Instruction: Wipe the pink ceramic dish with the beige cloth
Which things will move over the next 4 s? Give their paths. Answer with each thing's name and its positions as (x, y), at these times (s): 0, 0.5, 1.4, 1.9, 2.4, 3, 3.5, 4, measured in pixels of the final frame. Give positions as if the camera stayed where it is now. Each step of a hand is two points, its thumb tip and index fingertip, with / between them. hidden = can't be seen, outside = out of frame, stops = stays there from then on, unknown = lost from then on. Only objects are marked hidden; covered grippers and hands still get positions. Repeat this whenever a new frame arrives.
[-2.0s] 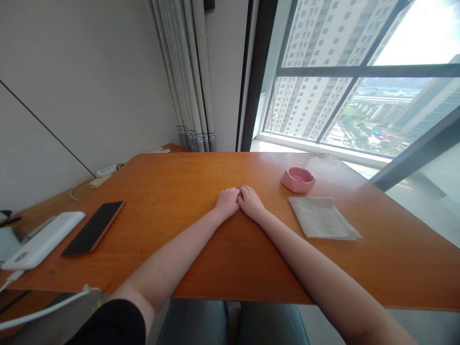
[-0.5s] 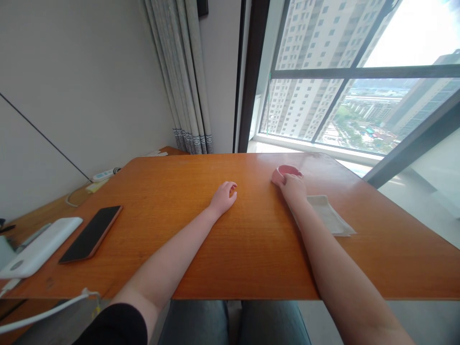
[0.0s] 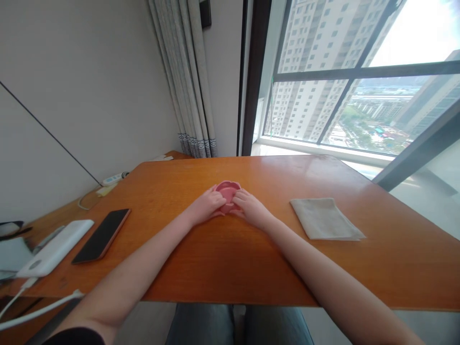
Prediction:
pink ceramic dish: (228, 196) (156, 186) stops
beige cloth: (325, 219) (325, 219) (325, 219) (324, 219) (197, 238) (137, 228) (141, 225) (141, 225)
left hand: (226, 211)/(224, 208) (169, 195)/(162, 185) (167, 197)/(162, 186) (169, 195)/(164, 181) (210, 245)/(214, 228) (142, 228)/(149, 221) (139, 200)/(139, 199) (149, 183)/(144, 185)
right hand: (230, 208)/(228, 204) (253, 190)/(247, 188) (267, 180)/(263, 176) (297, 219)/(294, 214) (225, 212)/(221, 201) (251, 197)/(249, 193) stops

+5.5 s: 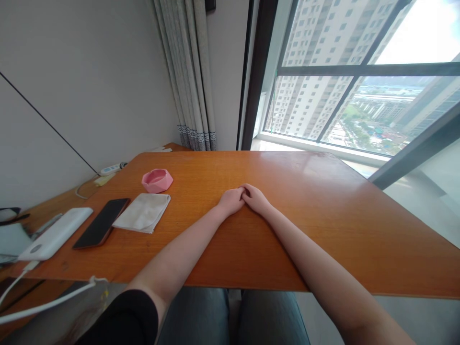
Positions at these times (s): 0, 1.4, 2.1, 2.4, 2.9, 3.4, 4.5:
pink ceramic dish: (157, 180) (157, 180) (158, 179) (182, 170) (244, 184) (248, 188) (242, 190)
beige cloth: (143, 212) (143, 212) (143, 212) (143, 212) (143, 212) (143, 212) (164, 212)
left hand: (244, 198)/(246, 195) (228, 181)/(229, 179) (169, 184)/(163, 180) (191, 180)/(188, 174) (245, 197)/(244, 195) (248, 203)/(246, 201) (154, 207)/(152, 200)
right hand: (244, 195)/(238, 192) (245, 190)/(241, 187) (247, 193)/(242, 193) (247, 187)/(245, 179) (248, 183)/(249, 175) (253, 185)/(251, 177) (254, 179)/(249, 178)

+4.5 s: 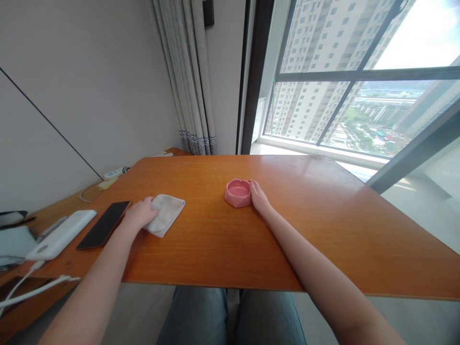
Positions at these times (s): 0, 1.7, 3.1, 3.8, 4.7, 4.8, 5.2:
pink ceramic dish: (239, 193) (232, 184) (229, 180) (231, 185) (229, 181) (228, 180) (235, 181)
beige cloth: (164, 214) (230, 194) (227, 197) (231, 206) (231, 198) (231, 197) (232, 194)
left hand: (155, 210)/(153, 202) (227, 184)/(225, 176) (227, 186)/(224, 184) (231, 190)/(226, 174) (229, 186)/(222, 172) (228, 186)/(222, 173) (229, 182)/(227, 178)
right hand: (251, 182)/(246, 181) (232, 202)/(226, 194) stops

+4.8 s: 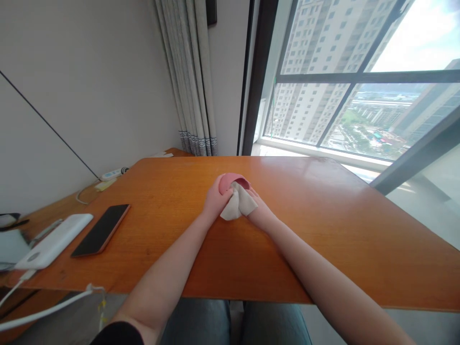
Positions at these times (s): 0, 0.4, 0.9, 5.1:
pink ceramic dish: (234, 184) (239, 184) (237, 182) (242, 197)
left hand: (232, 189)/(226, 175) (234, 186)/(230, 180) (229, 184)/(224, 177) (236, 187)/(237, 184)

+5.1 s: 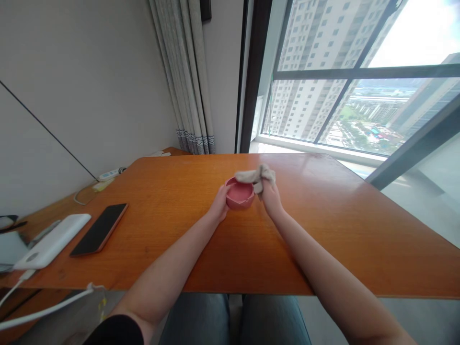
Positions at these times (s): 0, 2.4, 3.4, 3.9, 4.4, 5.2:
pink ceramic dish: (239, 194) (237, 184) (239, 191) (241, 189) (239, 189) (229, 184)
beige cloth: hidden (256, 180) (252, 177) (257, 174) (256, 183) (246, 186)
left hand: (233, 184)/(234, 182) (233, 185)/(221, 175) (231, 182)/(233, 182) (229, 181)/(232, 183) (225, 180)/(231, 177) (220, 178)/(224, 177)

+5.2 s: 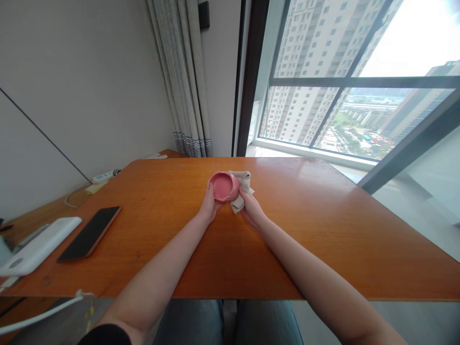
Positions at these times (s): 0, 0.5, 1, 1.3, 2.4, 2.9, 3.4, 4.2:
pink ceramic dish: (224, 187) (225, 189) (234, 194) (224, 187) hidden (299, 186) stops
beige cloth: (241, 189) (243, 189) (243, 190) (243, 190) (234, 206) (233, 206) (233, 207) (233, 193)
left hand: (215, 182)/(220, 180) (215, 183)/(220, 182) (224, 185)/(227, 184) (212, 183)/(218, 183) (245, 212)/(247, 200) (244, 216)/(246, 215) (240, 220)/(242, 217) (195, 184)/(187, 180)

